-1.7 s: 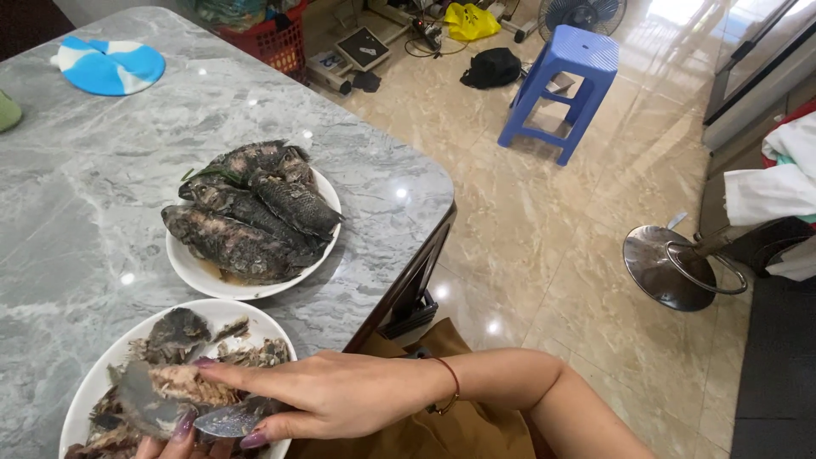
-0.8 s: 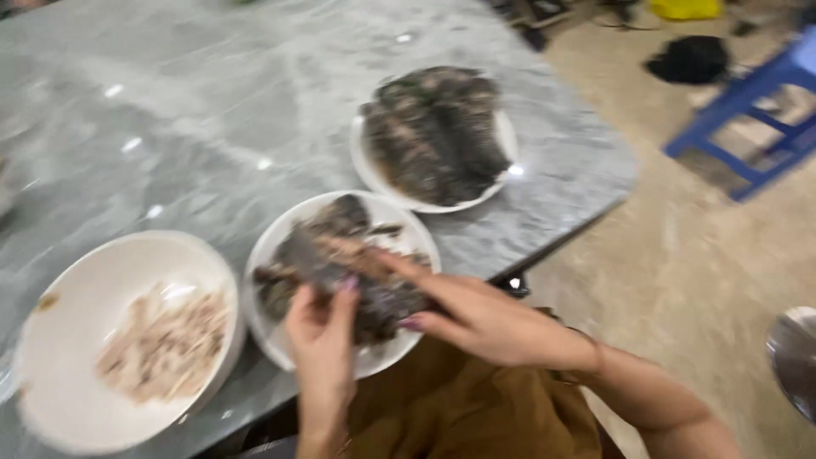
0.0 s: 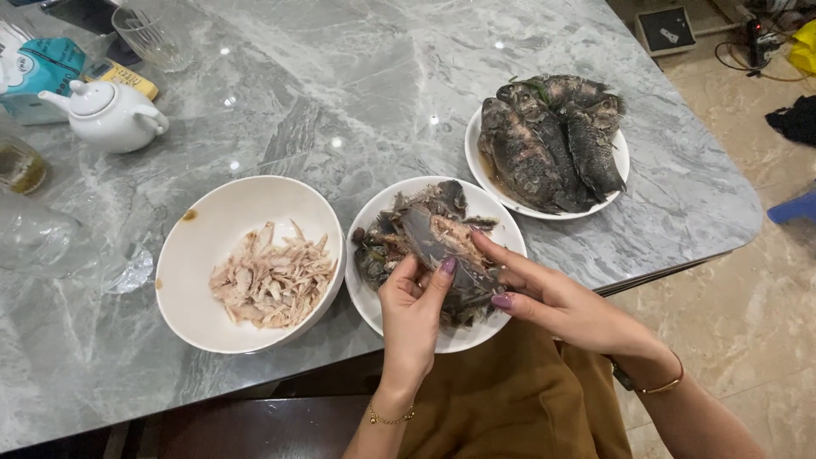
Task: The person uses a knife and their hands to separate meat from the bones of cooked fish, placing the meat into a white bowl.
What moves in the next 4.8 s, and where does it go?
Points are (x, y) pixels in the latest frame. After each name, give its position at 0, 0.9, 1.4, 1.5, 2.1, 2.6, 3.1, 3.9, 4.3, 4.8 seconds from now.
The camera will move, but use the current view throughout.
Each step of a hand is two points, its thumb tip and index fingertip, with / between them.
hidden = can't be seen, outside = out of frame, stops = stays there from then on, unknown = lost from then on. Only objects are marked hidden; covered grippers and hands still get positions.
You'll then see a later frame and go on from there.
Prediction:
black-handled knife: (500, 286) (501, 284) (538, 310) (543, 310) (502, 261) (497, 281) (505, 257) (499, 260) (488, 283) (485, 281)
grey-skinned fish piece: (440, 242) (438, 238) (435, 237) (434, 237) (420, 240) stops
left hand: (448, 263)/(451, 249) (444, 265)/(444, 240) (440, 261)/(436, 233) (438, 263)/(433, 232) (427, 263)/(416, 235) (431, 266)/(414, 235) (430, 266)/(413, 234) (428, 265)/(412, 235) (429, 263)/(410, 230) (429, 264)/(413, 227)
right hand: (499, 299)/(480, 240) (497, 298)/(476, 249) (510, 274)/(475, 242) (517, 273)/(481, 243) (502, 273)/(475, 233) (485, 295)/(461, 243) (503, 267)/(481, 230) (502, 267)/(476, 234) (483, 300)/(462, 243) (479, 295)/(456, 244)

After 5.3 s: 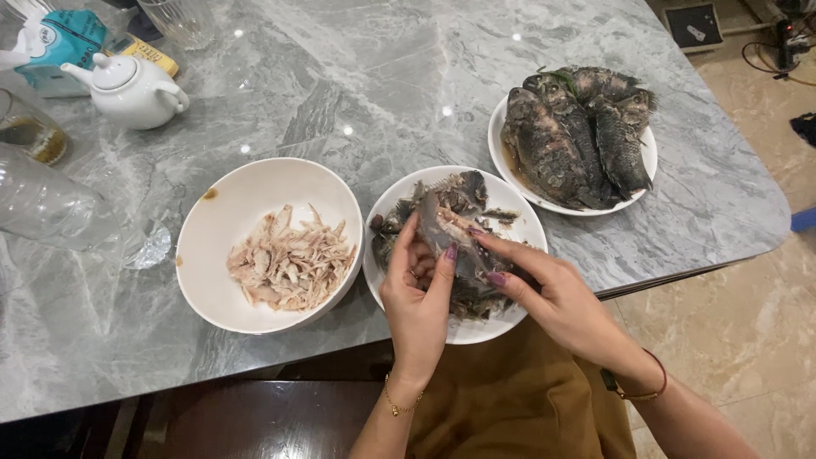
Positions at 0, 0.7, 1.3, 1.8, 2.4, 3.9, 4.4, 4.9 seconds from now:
black-handled knife: (504, 268) (534, 258) (512, 274) (504, 273) (510, 268) (582, 312) (519, 279) (514, 272)
left hand: (451, 253)/(420, 210) (455, 254)/(441, 222) (454, 256)/(434, 217) (454, 259)/(432, 215) (455, 258)/(433, 213) (446, 255)/(404, 210) stops
right hand: (501, 280)/(484, 239) (530, 267)/(522, 232) (509, 288)/(487, 237) (496, 283)/(477, 233) (505, 279)/(480, 232) (538, 253)/(512, 228) (501, 292)/(477, 233) (494, 284)/(468, 228)

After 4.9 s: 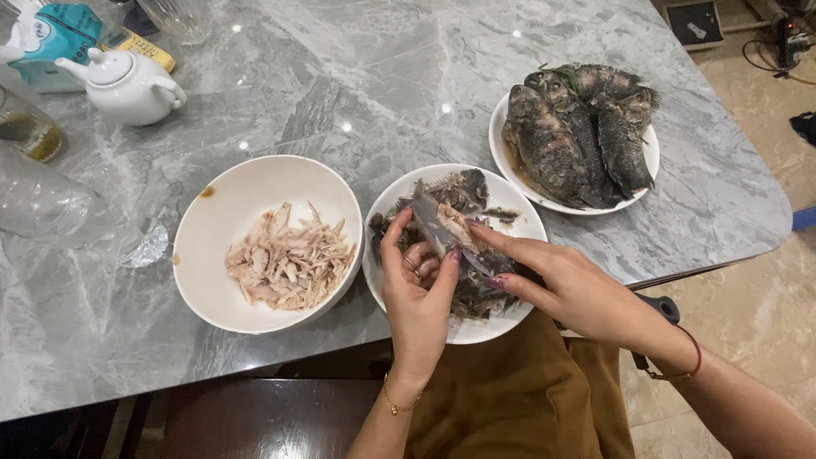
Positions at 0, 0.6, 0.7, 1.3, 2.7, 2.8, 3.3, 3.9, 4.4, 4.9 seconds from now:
black-handled knife: (516, 270) (517, 258) (517, 258) (511, 255) (504, 246) (505, 254) (505, 256) (507, 251) (524, 233) (535, 253)
grey-skinned fish piece: (444, 229) (453, 235) (453, 235) (454, 228) (447, 231) (447, 231) (450, 230) (452, 229) (457, 232) (460, 235)
left hand: (452, 257)/(411, 208) (459, 258)/(421, 208) (459, 258)/(421, 208) (457, 258)/(412, 205) (452, 253)/(450, 222) (453, 253)/(454, 226) (457, 254)/(457, 230) (457, 254)/(455, 225) (455, 253)/(452, 224) (465, 256)/(434, 204)
right hand: (496, 282)/(471, 226) (506, 265)/(480, 222) (504, 267)/(478, 219) (503, 262)/(475, 215) (498, 259)/(468, 215) (494, 264)/(469, 214) (492, 265)/(469, 214) (492, 251)/(473, 213) (508, 230)/(485, 212) (522, 257)/(501, 206)

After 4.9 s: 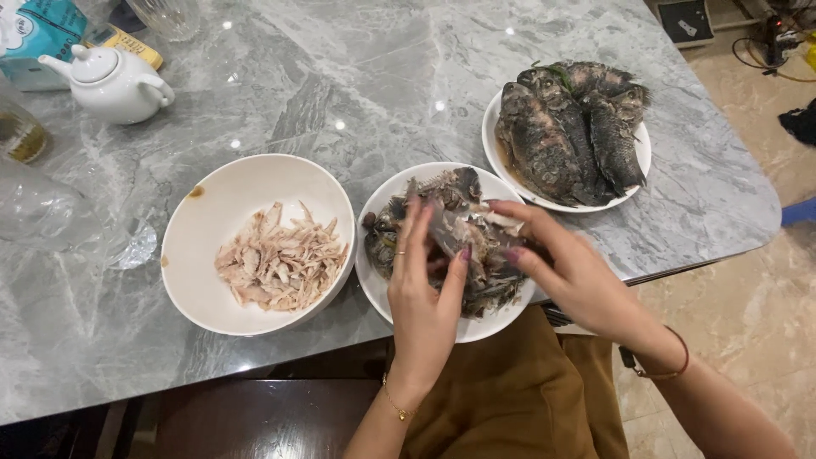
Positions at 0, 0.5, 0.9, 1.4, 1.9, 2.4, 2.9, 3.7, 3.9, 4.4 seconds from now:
black-handled knife: (529, 249) (525, 273) (525, 274) (517, 263) (526, 256) (523, 274) (523, 266) (520, 267) (516, 265) (512, 252)
grey-skinned fish piece: (454, 232) (446, 210) stops
small piece of fish meat: (485, 212) (465, 231) (462, 229) (464, 232) (470, 237) (474, 240) (481, 241) stops
left hand: (459, 253)/(427, 201) (467, 245)/(472, 232) (452, 240)/(460, 223) (456, 245)/(463, 230) (454, 242)/(461, 217) (461, 245)/(471, 229) (473, 257)/(476, 225) (476, 259)/(477, 232) (477, 260)/(476, 232) (469, 260)/(470, 232)
right hand: (516, 253)/(495, 203) (496, 281)/(484, 221) (505, 286)/(493, 221) (507, 273)/(490, 231) (518, 268)/(501, 223) (508, 286)/(489, 238) (515, 280)/(499, 229) (508, 280)/(493, 222) (504, 277)/(489, 223) (511, 261)/(494, 225)

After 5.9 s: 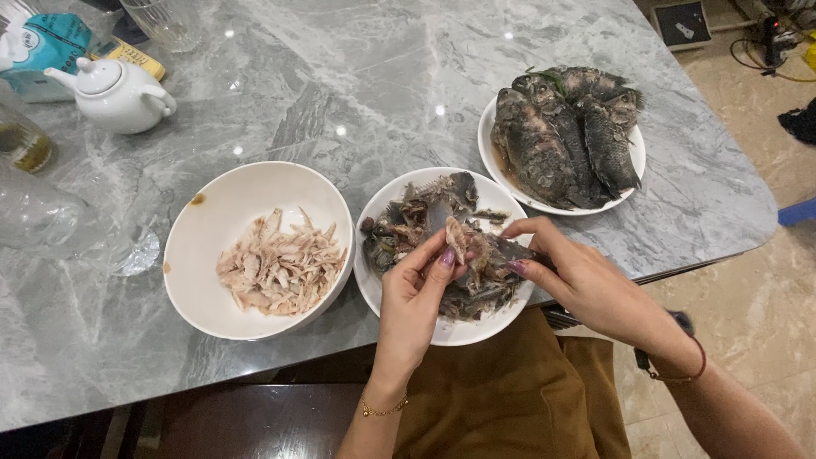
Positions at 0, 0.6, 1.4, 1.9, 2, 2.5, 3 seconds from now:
black-handled knife: (529, 258) (516, 270) (510, 268) (507, 261) (507, 259) (513, 262) (533, 255)
right hand: (519, 264)/(511, 230) (504, 280)/(485, 230) (500, 279)/(481, 231) (497, 273)/(480, 235) (499, 267)/(483, 230) (510, 273)/(501, 224) (525, 264)/(521, 224)

